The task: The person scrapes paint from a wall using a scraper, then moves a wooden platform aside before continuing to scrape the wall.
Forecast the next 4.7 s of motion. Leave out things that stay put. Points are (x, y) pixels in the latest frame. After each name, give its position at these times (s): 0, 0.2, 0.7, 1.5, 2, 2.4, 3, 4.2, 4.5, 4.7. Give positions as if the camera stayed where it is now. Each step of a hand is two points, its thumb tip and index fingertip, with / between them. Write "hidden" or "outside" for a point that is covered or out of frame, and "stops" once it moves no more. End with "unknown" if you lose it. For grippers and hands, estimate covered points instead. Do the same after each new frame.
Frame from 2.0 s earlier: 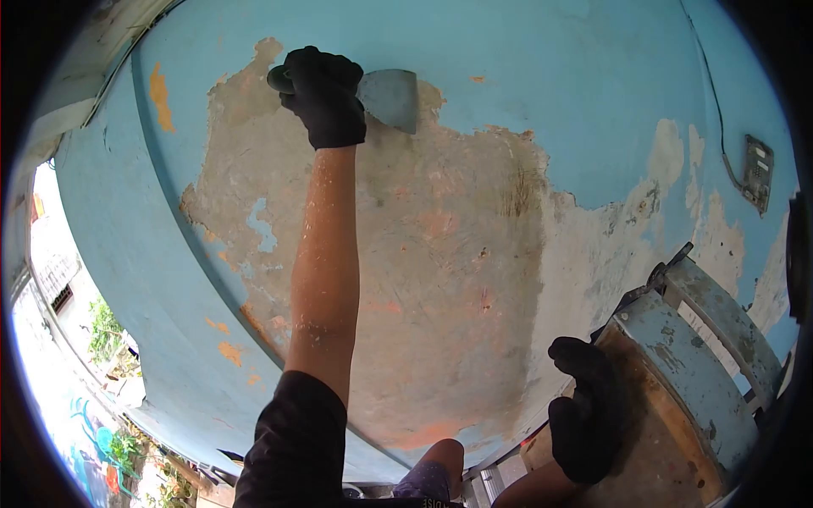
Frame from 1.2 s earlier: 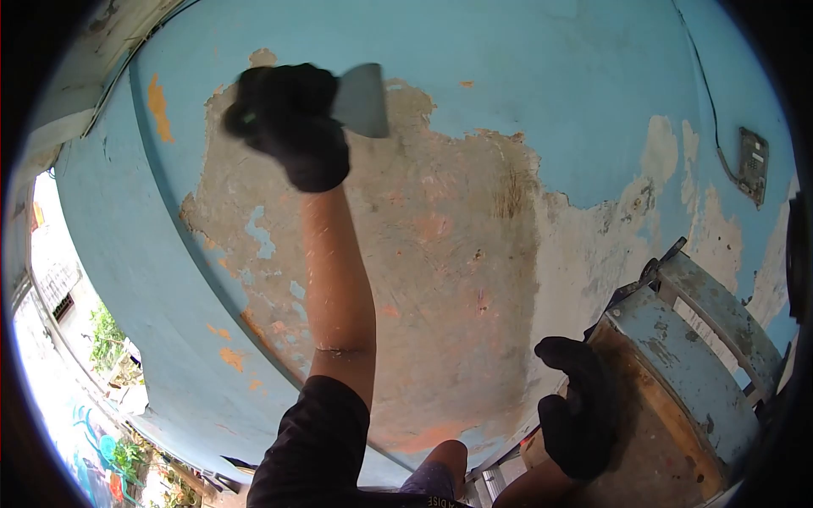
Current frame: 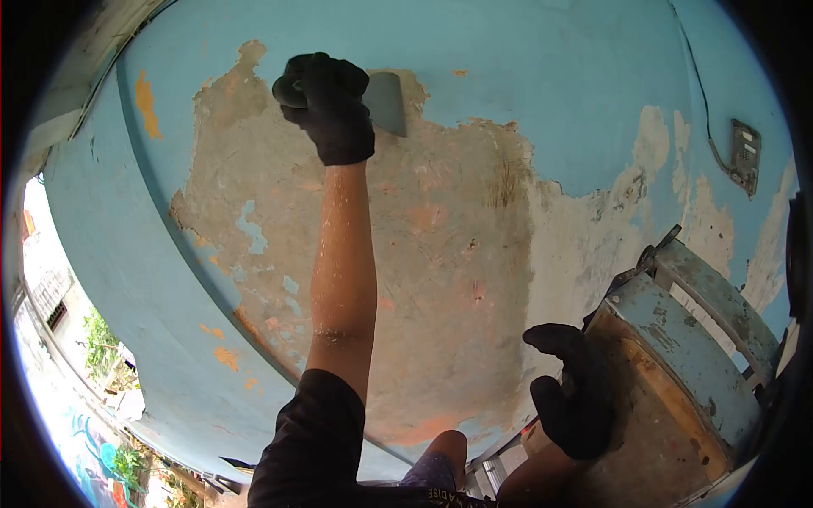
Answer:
metal paint scraper with green and black handle: (368, 99) (383, 103) (377, 112) (382, 126) (372, 117) (367, 113) (392, 127) (406, 101) (398, 98) (385, 92)
left hand: (306, 64)/(305, 81) (319, 71)/(318, 84) (338, 72)/(342, 77) (344, 76)/(345, 98) (360, 58)/(361, 69) (354, 81)/(351, 83) (349, 106)/(351, 121) (347, 61)/(341, 70) (324, 60)/(328, 71) (320, 54)/(315, 67)
right hand: (534, 388)/(545, 339) (534, 386)/(544, 340) (533, 381)/(535, 344) (525, 423)/(526, 403) (565, 410)/(569, 399) (555, 408)/(558, 393) (559, 428)/(559, 383) (560, 438)/(558, 398) stops

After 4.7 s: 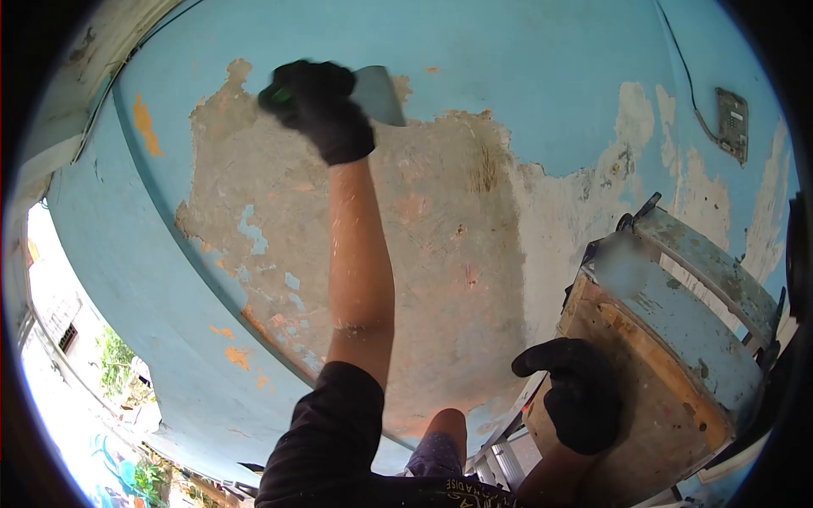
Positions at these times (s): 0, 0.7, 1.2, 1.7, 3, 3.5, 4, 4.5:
metal paint scraper with green and black handle: (357, 97) (404, 103) (389, 106) (356, 109) (354, 123) (437, 294) (347, 192) (347, 175)
left hand: (296, 70)/(294, 81) (354, 59)/(347, 60) (359, 71)/(352, 77) (335, 98)/(324, 88) (300, 101)/(313, 97) (446, 314)/(445, 292) (265, 158)/(257, 153) (217, 186)/(205, 201)
right hand: (548, 402)/(537, 363) (565, 397)/(544, 371) (554, 396)/(539, 371) (543, 382)/(532, 365) (546, 404)/(536, 366) (430, 303)/(441, 258) (345, 180)/(355, 169) (348, 179)/(355, 169)

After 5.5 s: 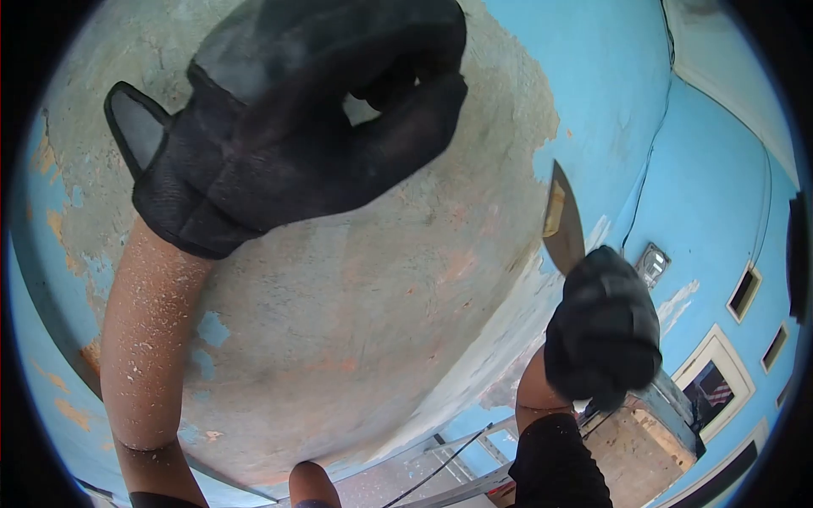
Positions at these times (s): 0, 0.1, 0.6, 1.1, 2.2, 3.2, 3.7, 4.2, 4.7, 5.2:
metal paint scraper with green and black handle: (574, 258) (556, 227) (575, 261) (605, 239) (605, 198) (597, 172) (600, 164) (585, 165) (578, 158) (584, 168)
left hand: (433, 81)/(435, 71) (436, 80)/(440, 69) (434, 84)/(442, 73) (425, 93)/(434, 77) (427, 103)/(434, 93) (396, 111)/(426, 73) (420, 116)/(463, 76) (417, 121)/(457, 85) (425, 127)/(453, 96) (419, 115)/(441, 103)
right hand: (545, 223)/(545, 213) (546, 222)/(549, 213) (557, 223)/(560, 205) (610, 208)/(602, 226) (619, 178)/(618, 190) (621, 166)/(623, 173) (635, 142)/(633, 146) (606, 118)/(609, 141) (588, 112)/(593, 116) (616, 136)/(624, 139)

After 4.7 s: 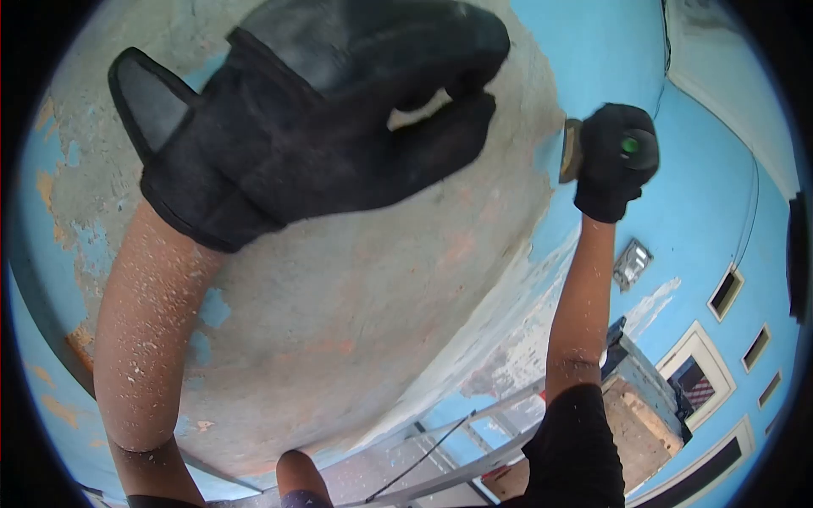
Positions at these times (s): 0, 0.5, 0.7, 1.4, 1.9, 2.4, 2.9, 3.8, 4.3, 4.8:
metal paint scraper with green and black handle: (582, 150) (585, 159) (619, 179) (577, 148) (585, 146) (609, 137) (588, 136) (617, 135) (597, 145) (597, 142)
left hand: (475, 101)/(512, 78) (463, 91)/(490, 82) (447, 97)/(476, 86) (460, 103)/(491, 87) (470, 111)/(500, 91) (457, 114)/(509, 83) (452, 106)/(497, 74) (464, 106)/(495, 81) (450, 109)/(501, 80) (451, 112)/(503, 86)
right hand: (594, 109)/(598, 113) (617, 132)/(624, 136) (647, 152)/(651, 156) (599, 118)/(606, 124) (610, 90)/(616, 91) (645, 73)/(645, 78) (624, 74)/(627, 83) (662, 84)/(662, 97) (622, 103)/(631, 103) (611, 99)/(626, 98)

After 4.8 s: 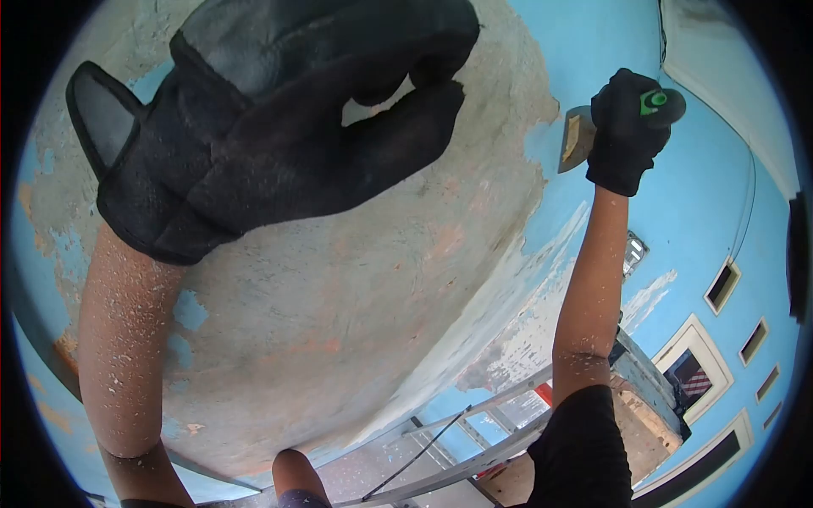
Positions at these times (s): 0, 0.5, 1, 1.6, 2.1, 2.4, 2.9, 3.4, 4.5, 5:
metal paint scraper with green and black handle: (592, 131) (572, 131) (622, 153) (599, 385) (585, 439) (569, 441) (541, 449) (698, 266) (664, 198) (659, 172)
left hand: (425, 92)/(482, 59) (436, 81)/(484, 54) (419, 86)/(460, 57) (432, 86)/(443, 81) (530, 469)/(513, 441) (515, 471)/(510, 451) (537, 461)/(544, 423) (742, 242)/(719, 254) (681, 175)/(667, 185) (694, 135)/(672, 136)
right hand: (606, 86)/(622, 85) (604, 64)/(608, 73) (663, 110)/(654, 113) (663, 367)/(649, 373) (632, 402)/(625, 402) (622, 398)/(622, 386) (542, 463)/(549, 396) (574, 435)/(573, 376) (531, 455)/(546, 384) (542, 460)/(549, 387)

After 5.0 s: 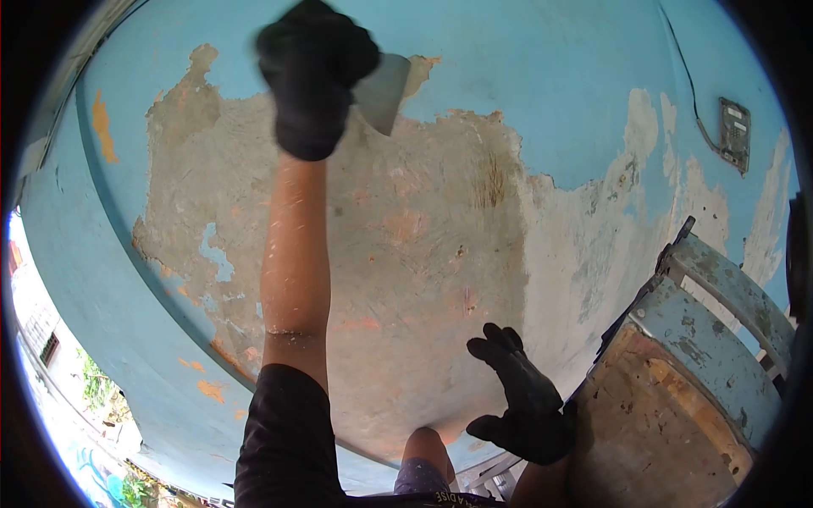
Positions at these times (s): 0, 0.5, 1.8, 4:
metal paint scraper with green and black handle: (366, 83) (383, 84) (371, 140) (367, 145)
left hand: (323, 24)/(327, 55) (357, 17)/(345, 48) (335, 103)/(342, 123) (325, 106)/(318, 116)
right hand: (463, 431)/(484, 346) (464, 442)/(483, 350) (455, 436)/(470, 353) (454, 453)/(470, 359)

